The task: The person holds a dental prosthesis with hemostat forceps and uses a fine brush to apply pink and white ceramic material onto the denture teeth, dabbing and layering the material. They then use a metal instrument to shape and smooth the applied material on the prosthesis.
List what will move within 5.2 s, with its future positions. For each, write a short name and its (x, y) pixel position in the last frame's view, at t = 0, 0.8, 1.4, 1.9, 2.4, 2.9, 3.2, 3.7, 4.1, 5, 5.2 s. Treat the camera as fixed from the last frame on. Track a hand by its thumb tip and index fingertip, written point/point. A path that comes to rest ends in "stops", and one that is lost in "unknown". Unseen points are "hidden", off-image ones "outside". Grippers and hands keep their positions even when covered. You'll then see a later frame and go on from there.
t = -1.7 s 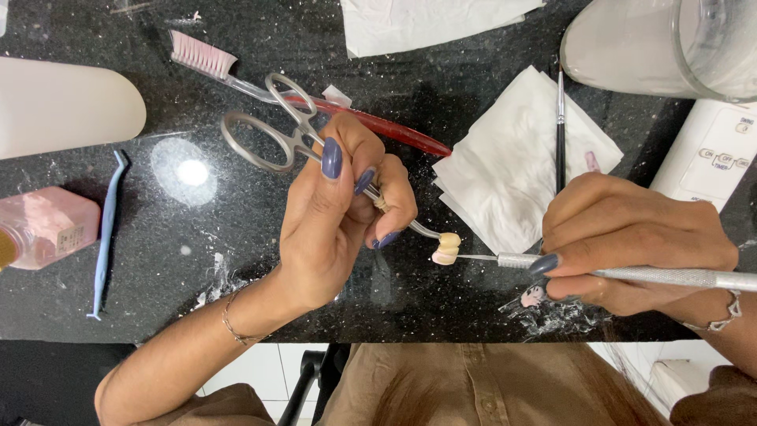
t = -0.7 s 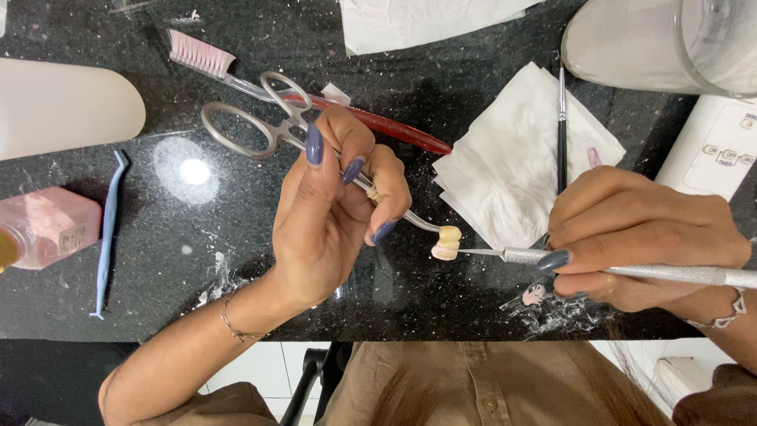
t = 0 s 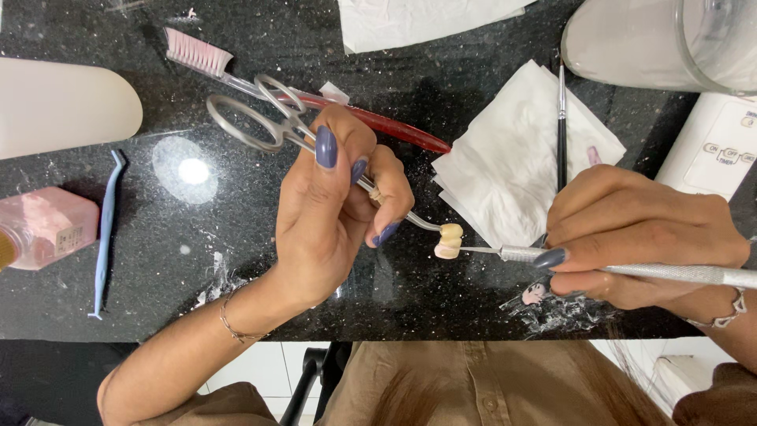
steel hemostat forceps: (324, 154) (319, 170) (316, 179) (313, 179) (311, 178) (317, 181) (319, 200) (323, 202) (318, 211) stops
small dental prosthesis: (450, 240) (457, 236) (464, 237) (465, 235) (463, 235) (468, 230) (471, 238) stops
silver metal scalpel: (627, 267) (620, 222) (619, 215) (620, 214) (622, 216) (645, 227) (647, 257) (639, 277) (627, 301) stops
left hand: (319, 140)/(350, 183) (323, 159)/(352, 192) (315, 173)/(349, 198) (312, 175)/(346, 199) (310, 174)/(345, 198) (320, 175)/(347, 199) (351, 203)/(349, 202) (352, 200)/(353, 200) (347, 216)/(349, 205) unknown
right hand: (553, 276)/(562, 250) (594, 241)/(582, 211) (584, 229)/(578, 205) (598, 231)/(588, 203) (603, 236)/(592, 202) (604, 238)/(635, 215) (641, 289)/(620, 257) (640, 297)/(611, 263) (591, 308)/(598, 279) (591, 299)/(592, 284) (578, 306)/(586, 284)

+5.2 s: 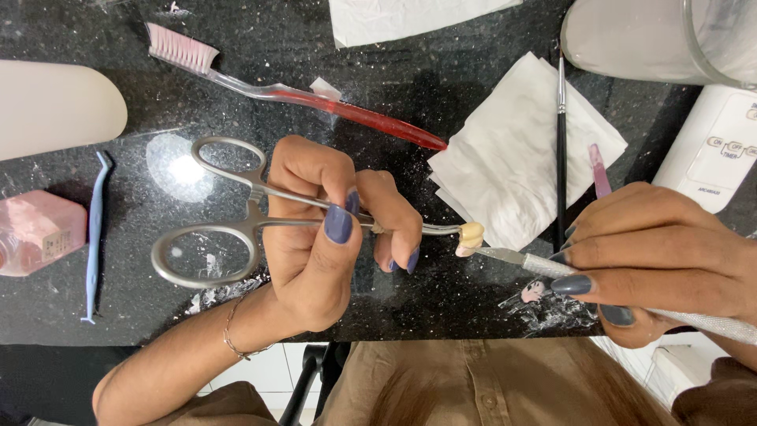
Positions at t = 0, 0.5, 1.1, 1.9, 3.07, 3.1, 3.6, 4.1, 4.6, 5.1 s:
steel hemostat forceps: (307, 212) (308, 210) (339, 187) (338, 187) (338, 191) (338, 191) (314, 258) (322, 273) (312, 269) (329, 265)
small dental prosthesis: (470, 239) (469, 239) (464, 248) (465, 248) (467, 250) (466, 250) (483, 252) (490, 219) (454, 163) (467, 172)
silver metal scalpel: (627, 297) (627, 294) (626, 249) (624, 254) (623, 255) (627, 257) (684, 212) (676, 132) (548, 177) (548, 177)
left hand: (336, 214)/(339, 206) (336, 214)/(338, 197) (372, 189)/(376, 193) (369, 187)/(374, 194) (369, 194)/(377, 200) (368, 194)/(375, 200) (356, 271)/(384, 273) (363, 276)/(398, 275) (346, 274)/(391, 239) (370, 253)/(409, 231)
right hand: (578, 300)/(587, 279) (594, 298)/(602, 277) (630, 283)/(605, 226) (617, 287)/(586, 236) (608, 293)/(589, 238) (616, 291)/(599, 238) (681, 228)/(665, 184) (558, 175)/(572, 172) (514, 167)/(557, 169) (542, 165)/(546, 146)

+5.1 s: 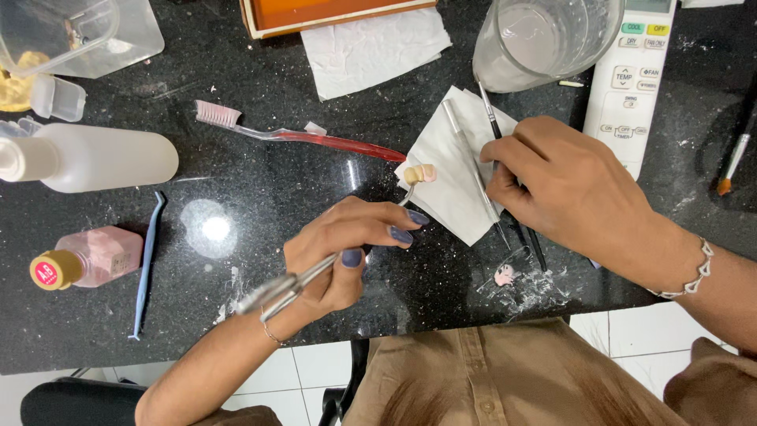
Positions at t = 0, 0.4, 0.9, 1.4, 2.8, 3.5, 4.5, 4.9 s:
steel hemostat forceps: (325, 264) (302, 214) (305, 206) (403, 243) (468, 187) (476, 208) (448, 238) (450, 237)
small dental prosthesis: (420, 174) (403, 162) stops
fine black-handled brush: (504, 156) (586, 180) (485, 181) (490, 139) stops
left hand: (354, 245)/(389, 232) (322, 208)/(341, 200) (335, 194)/(350, 182) (411, 215)/(430, 181) (414, 235)/(426, 222) (449, 257)/(419, 245) (391, 167)/(399, 115) (393, 169)/(403, 131)
right hand: (502, 176)/(499, 160) (553, 184)/(554, 189) (514, 190)/(480, 195) (476, 230)/(447, 220) (511, 242)/(516, 241) (482, 293)/(441, 254) (485, 252)/(469, 289) (480, 256)/(467, 291)

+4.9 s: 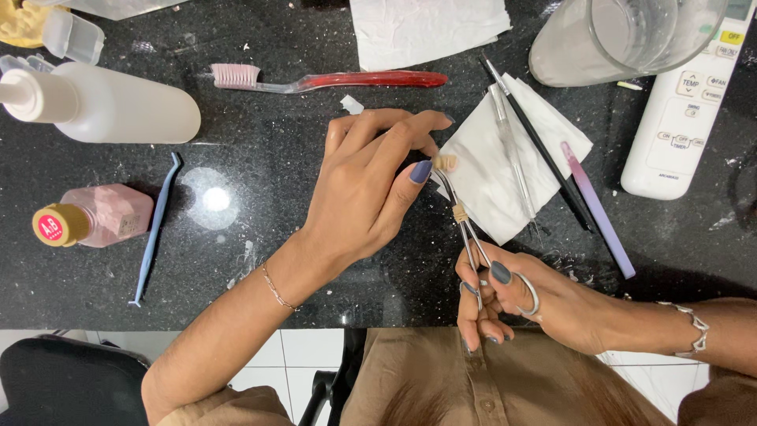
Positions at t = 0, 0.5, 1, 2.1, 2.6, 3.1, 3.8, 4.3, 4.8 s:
steel hemostat forceps: (470, 237) (469, 237) (470, 237) (474, 244) (476, 245) (475, 248) (474, 255) (483, 249) (484, 259)
small dental prosthesis: (446, 162) (446, 162) (446, 162) (446, 162) (443, 170) (439, 173) stops
left hand: (425, 162)/(438, 122) (427, 161)/(439, 127) (426, 162)/(441, 128) (430, 167)/(442, 142) (433, 169)/(445, 142) (432, 164)/(441, 141) (420, 193)/(441, 149) (427, 189)/(445, 149) (428, 198)/(447, 155)
right hand: (504, 261)/(479, 293) (502, 266)/(481, 291) (490, 264)/(481, 289) (477, 275)/(476, 293) (475, 281)/(471, 292) (479, 290)/(478, 293) (487, 288)/(491, 312) (492, 280)/(493, 305) (493, 300)/(492, 303)

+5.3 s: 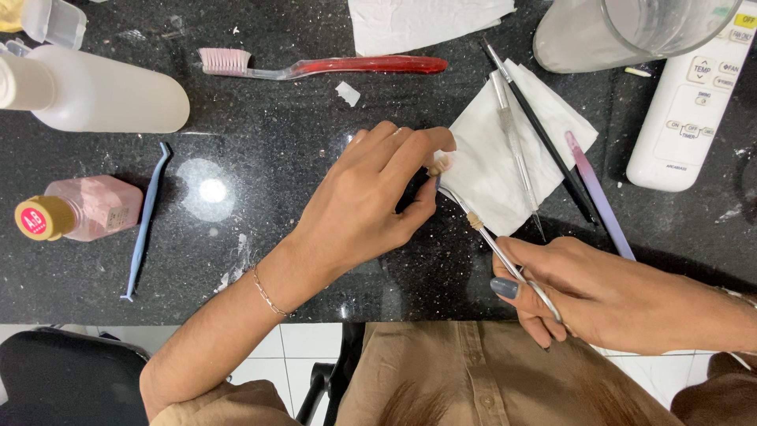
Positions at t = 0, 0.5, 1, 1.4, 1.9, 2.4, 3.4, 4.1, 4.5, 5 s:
steel hemostat forceps: (494, 246) (496, 241) (492, 241) (491, 236) (442, 251) (415, 227) (430, 243) (429, 254) (405, 236) (403, 247)
small dental prosthesis: (440, 163) (440, 165) (439, 165) (437, 152) (408, 148) (481, 142) (477, 184) (491, 194) (456, 150) (440, 165)
fine black-handled brush: (539, 130) (539, 130) (539, 130) (539, 130) (539, 130) (529, 121) outside (748, 39) (647, 239) (655, 233)
left hand: (428, 181)/(448, 145) (428, 180)/(447, 143) (426, 177)/(446, 145) (398, 148)/(399, 122) (428, 218)/(447, 239) (436, 193)/(470, 201) (443, 230)/(459, 238) (452, 239)/(472, 243) (430, 203)/(457, 208) (430, 204)/(418, 241)
right hand: (508, 277)/(513, 293) (510, 261)/(515, 281) (515, 280)/(508, 278) (505, 288)/(500, 278) (471, 318)/(437, 295) (538, 167)/(533, 125) (705, 115)/(697, 82) (689, 78)/(708, 56) (606, 239)/(600, 228) (539, 211)/(546, 189)

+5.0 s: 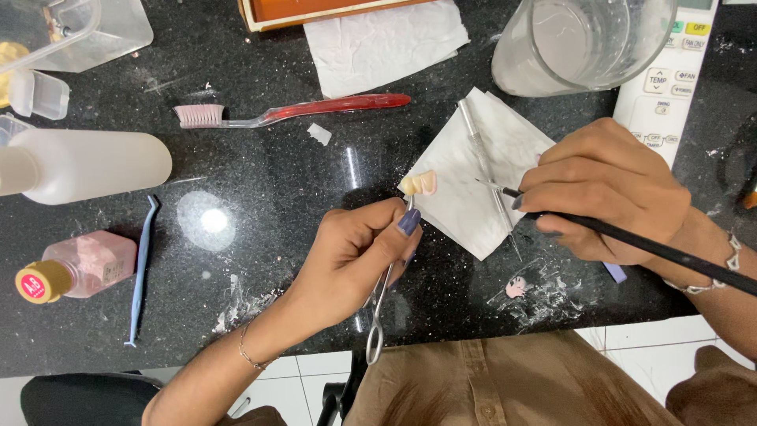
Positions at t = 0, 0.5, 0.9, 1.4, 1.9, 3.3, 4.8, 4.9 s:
steel hemostat forceps: (390, 266) (398, 292) (407, 304) (408, 307) (411, 306) (410, 304) (401, 305) (401, 305)
small dental prosthesis: (419, 183) (439, 217) (456, 243) (459, 246) (462, 244) (463, 244) (448, 234) (448, 234)
fine black-handled brush: (627, 238) (614, 250) (626, 270) (634, 276) (703, 57) (607, 238) (619, 210) (608, 189)
left hand: (411, 222)/(406, 258) (431, 242)/(432, 261) (442, 263)/(423, 280) (444, 266)/(426, 283) (446, 264)/(426, 281) (446, 263)/(428, 281) (434, 258)/(430, 269) (435, 259)/(430, 270)
right hand: (520, 220)/(524, 198) (584, 257)/(590, 232) (612, 294)/(599, 269) (621, 294)/(607, 252) (674, 127)/(678, 109) (545, 234)/(561, 201) (610, 209)/(643, 200) (617, 200)/(626, 180)

